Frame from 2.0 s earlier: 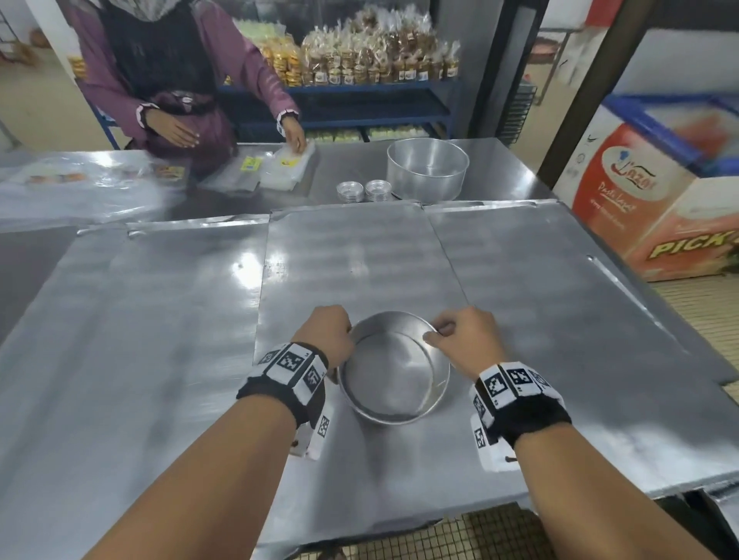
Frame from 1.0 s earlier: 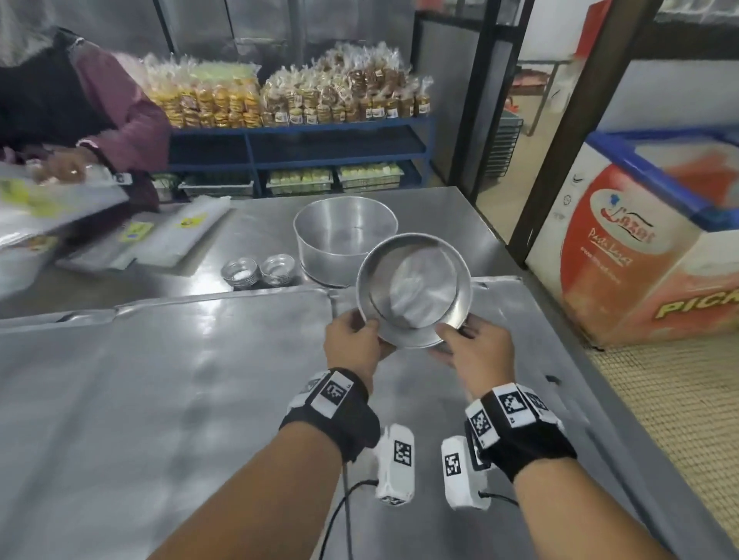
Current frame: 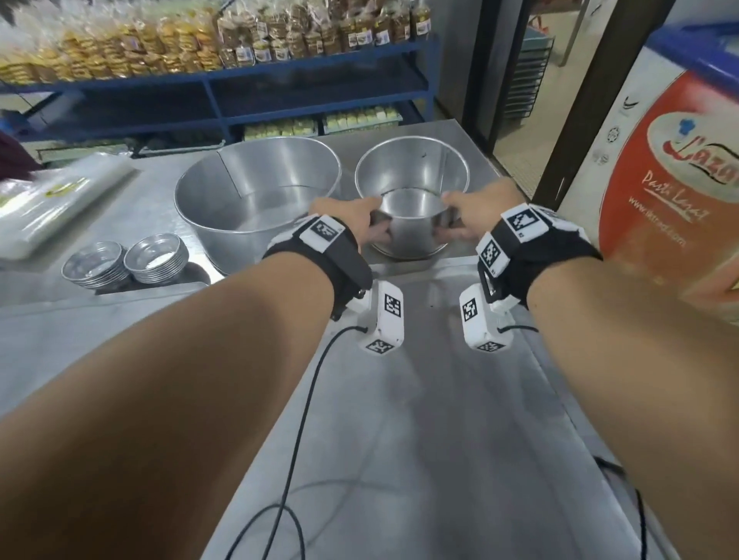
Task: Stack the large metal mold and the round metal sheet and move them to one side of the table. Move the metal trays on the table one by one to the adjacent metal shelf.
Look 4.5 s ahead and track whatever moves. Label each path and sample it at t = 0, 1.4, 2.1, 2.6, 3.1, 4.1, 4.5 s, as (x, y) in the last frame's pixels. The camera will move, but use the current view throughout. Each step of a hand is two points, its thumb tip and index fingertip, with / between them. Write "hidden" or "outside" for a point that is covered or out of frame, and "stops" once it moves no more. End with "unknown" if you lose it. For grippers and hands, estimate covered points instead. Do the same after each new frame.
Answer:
large flat metal tray: (150, 346) (150, 346) outside outside outside outside outside
left hand: (381, 198)/(368, 208) outside unknown
right hand: (435, 194)/(453, 201) outside unknown

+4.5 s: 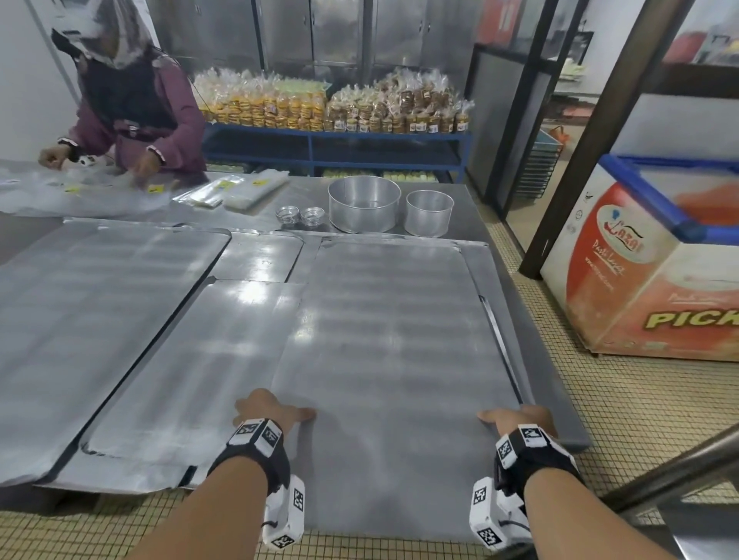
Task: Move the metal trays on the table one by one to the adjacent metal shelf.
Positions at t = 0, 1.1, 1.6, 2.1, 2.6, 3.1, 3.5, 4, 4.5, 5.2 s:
large flat metal tray: (395, 352) (394, 349) (375, 367) (375, 373) (372, 391) (325, 414) (279, 438) (210, 559) outside outside
left hand: (320, 409)/(275, 411) (315, 405)/(282, 407) (272, 414)/(244, 412) (293, 384)/(245, 391) (289, 389)/(249, 404) (244, 389)/(221, 402) (217, 378)/(196, 389) (172, 446)/(157, 444) (109, 507)/(115, 486) outside
right hand: (477, 417)/(517, 416) (468, 414)/(499, 419) (453, 450)/(482, 446) (451, 415)/(486, 424) (459, 439)/(486, 446) (429, 461)/(458, 483) (376, 536)/outside outside outside unknown

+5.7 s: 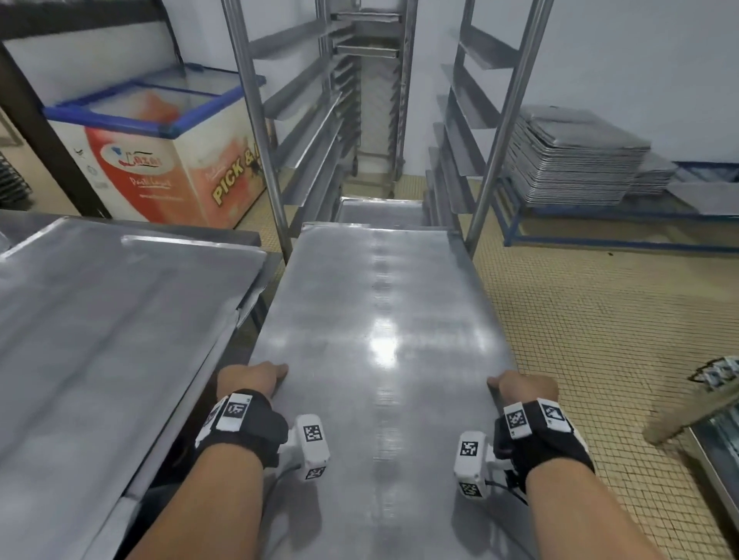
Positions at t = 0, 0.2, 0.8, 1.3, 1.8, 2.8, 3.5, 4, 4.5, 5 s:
large flat metal tray: (383, 364) (384, 348) (383, 300) (374, 266) (375, 247) (374, 231) (374, 221) (378, 203) (382, 186) (382, 181)
left hand: (287, 368)/(258, 381) (295, 347)/(263, 361) (310, 297)/(278, 311) (315, 261)/(295, 275) (317, 243)/(293, 256) (338, 268)/(325, 248) (343, 315)/(344, 262) (348, 279)/(350, 241) (355, 253)/(352, 229) (358, 242)/(353, 219)
right hand: (491, 384)/(509, 393) (483, 368)/(494, 375) (465, 314)/(472, 315) (444, 278)/(451, 278) (441, 261)/(449, 262) (422, 271)/(429, 266) (391, 318)/(402, 270) (403, 285)/(404, 249) (404, 255)/(405, 230) (404, 248)/(405, 227)

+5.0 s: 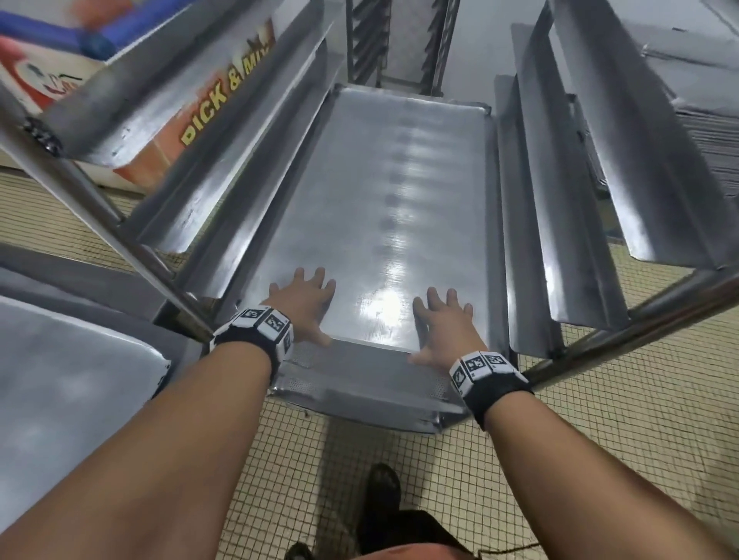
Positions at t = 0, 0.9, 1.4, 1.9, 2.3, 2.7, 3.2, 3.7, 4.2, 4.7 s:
large flat metal tray: (390, 206) (288, 277) stops
large flat metal tray: (52, 387) (52, 387) (7, 481) outside outside outside outside (16, 521) (119, 478) (130, 481)
left hand: (329, 348)/(330, 287) outside outside outside outside outside outside outside outside outside
right hand: (410, 361)/(418, 310) (155, 492)/(176, 472) outside outside outside outside outside outside outside outside

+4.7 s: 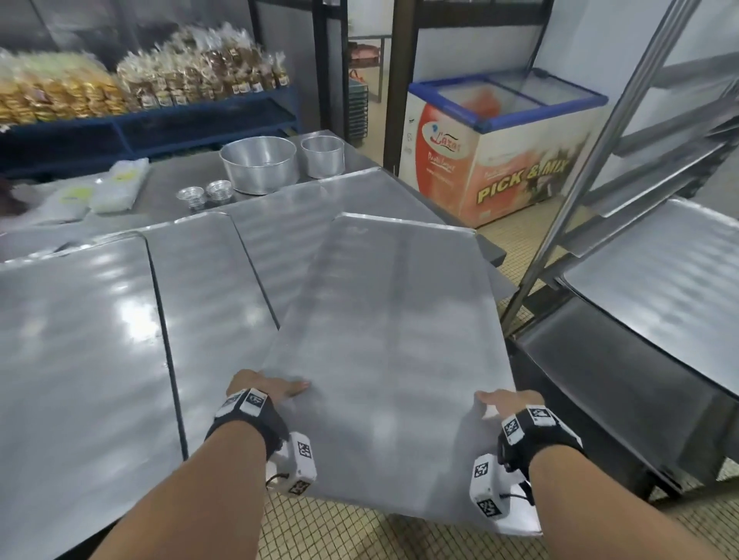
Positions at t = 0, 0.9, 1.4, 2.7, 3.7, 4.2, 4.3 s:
large flat metal tray: (396, 344) (333, 385) (224, 455) outside outside outside outside
left hand: (313, 385)/(272, 397) (244, 469)/(184, 508) outside outside outside outside outside
right hand: (480, 393)/(497, 404) (429, 411)/(453, 409) (342, 445)/(376, 426) (140, 394)/(166, 390) (120, 412)/(141, 406) (88, 419)/(109, 422) (105, 401)/(138, 412)

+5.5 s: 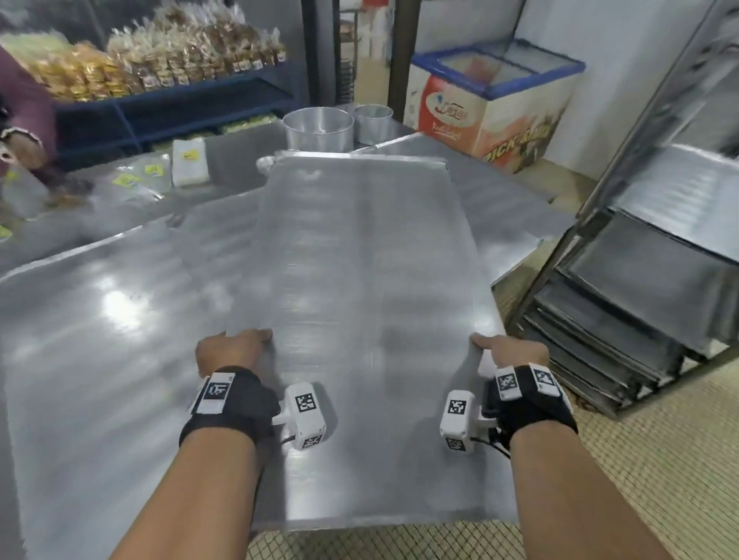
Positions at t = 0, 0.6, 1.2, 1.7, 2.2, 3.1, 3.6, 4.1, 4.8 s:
large flat metal tray: (369, 306) (621, 355) (728, 354) (702, 287) (710, 252) outside outside outside outside
left hand: (270, 324)/(236, 337) (489, 333)/(466, 337) (584, 312)/(554, 310) (573, 251)/(567, 250) (592, 231)/(589, 230) (637, 190)/(617, 191) (663, 190)/(640, 187) (665, 246)/(676, 212) (664, 221)/(685, 192)
right hand: (475, 334)/(493, 350) outside outside outside outside outside outside outside outside

